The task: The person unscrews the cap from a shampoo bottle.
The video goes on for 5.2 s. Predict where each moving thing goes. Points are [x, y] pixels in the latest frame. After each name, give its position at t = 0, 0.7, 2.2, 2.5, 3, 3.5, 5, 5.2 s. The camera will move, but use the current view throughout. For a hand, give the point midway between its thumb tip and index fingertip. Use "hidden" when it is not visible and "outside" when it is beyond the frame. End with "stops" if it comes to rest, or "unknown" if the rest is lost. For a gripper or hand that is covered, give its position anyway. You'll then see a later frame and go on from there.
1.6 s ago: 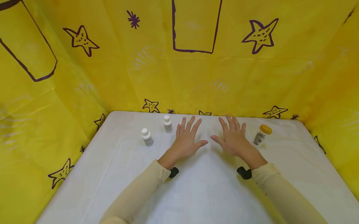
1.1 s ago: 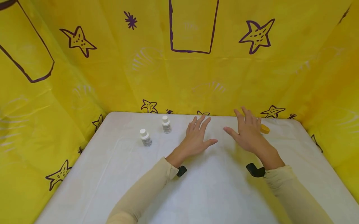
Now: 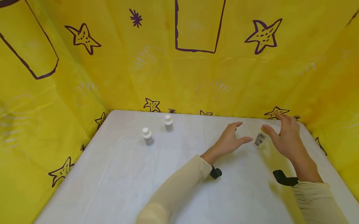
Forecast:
flat white shampoo bottle: [260, 139] [261, 135] [253, 132] [243, 131] [230, 126] [223, 125] [216, 134] [215, 136]
orange oval cap: [264, 128] [266, 128] [260, 127] [250, 125] [237, 120] [229, 117] [220, 124] [219, 126]
left hand: [246, 130] [260, 133] [258, 138] [248, 135] [235, 131] [228, 129] [219, 137] [218, 140]
right hand: [271, 120] [268, 126] [259, 128] [249, 126] [235, 120] [227, 118] [217, 127] [216, 128]

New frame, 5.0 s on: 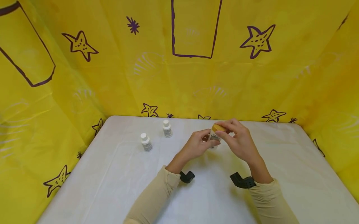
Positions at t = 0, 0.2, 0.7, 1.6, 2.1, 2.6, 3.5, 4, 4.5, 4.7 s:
left hand: [218, 141] [216, 144] [219, 146] [217, 143] [218, 144] stops
right hand: [215, 130] [214, 132] [218, 133] [218, 131] [218, 130] [221, 135] [217, 132] stops

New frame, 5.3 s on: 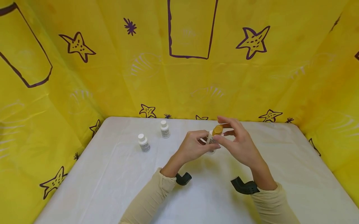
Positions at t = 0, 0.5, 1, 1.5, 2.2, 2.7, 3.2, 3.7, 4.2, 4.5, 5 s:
flat white shampoo bottle: [211, 140] [211, 141] [212, 141] [214, 141] [212, 140] [211, 141] [211, 140] [210, 140] [212, 139] [214, 130] [220, 122]
orange oval cap: [218, 130] [218, 130] [218, 130] [220, 131] [218, 129] [217, 129] [220, 130] [217, 129] [225, 124] [229, 122] [239, 121]
left hand: [216, 146] [217, 146] [216, 148] [216, 149] [215, 147] [214, 146] [217, 146] [216, 145] [216, 144] [218, 133] [224, 123]
right hand: [214, 128] [213, 130] [214, 130] [214, 133] [213, 130] [213, 129] [214, 133] [213, 128] [221, 124] [227, 123] [236, 121]

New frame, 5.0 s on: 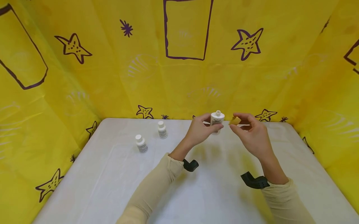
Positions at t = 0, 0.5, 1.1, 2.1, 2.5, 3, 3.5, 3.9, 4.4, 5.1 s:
flat white shampoo bottle: [217, 121] [222, 117] [222, 116] [223, 121] stops
orange oval cap: [234, 121] [237, 122] [242, 128] [239, 134] stops
left hand: [220, 123] [226, 117] [226, 116] [225, 122] [224, 123] [218, 124] [207, 120] [200, 118] [178, 115] [161, 119]
right hand: [232, 121] [234, 121] [238, 129] [236, 135] [236, 135] [236, 133] [235, 127] [223, 126] [203, 125] [177, 123]

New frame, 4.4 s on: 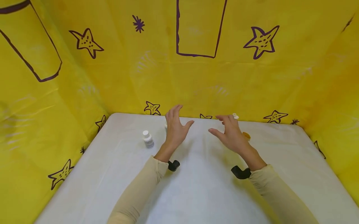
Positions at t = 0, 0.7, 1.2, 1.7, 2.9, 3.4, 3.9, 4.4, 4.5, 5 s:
small round white bottle with white cap: [166, 128] [166, 128] [168, 125] [167, 125] [184, 126] [198, 129] [206, 131] [210, 134] stops
left hand: [186, 113] [169, 116] [168, 121] [169, 124] [187, 128] [202, 132] [210, 135] [214, 137] stops
right hand: [212, 124] [185, 121] [172, 121] [165, 120] [183, 122] [195, 124] [205, 127] [210, 129] stops

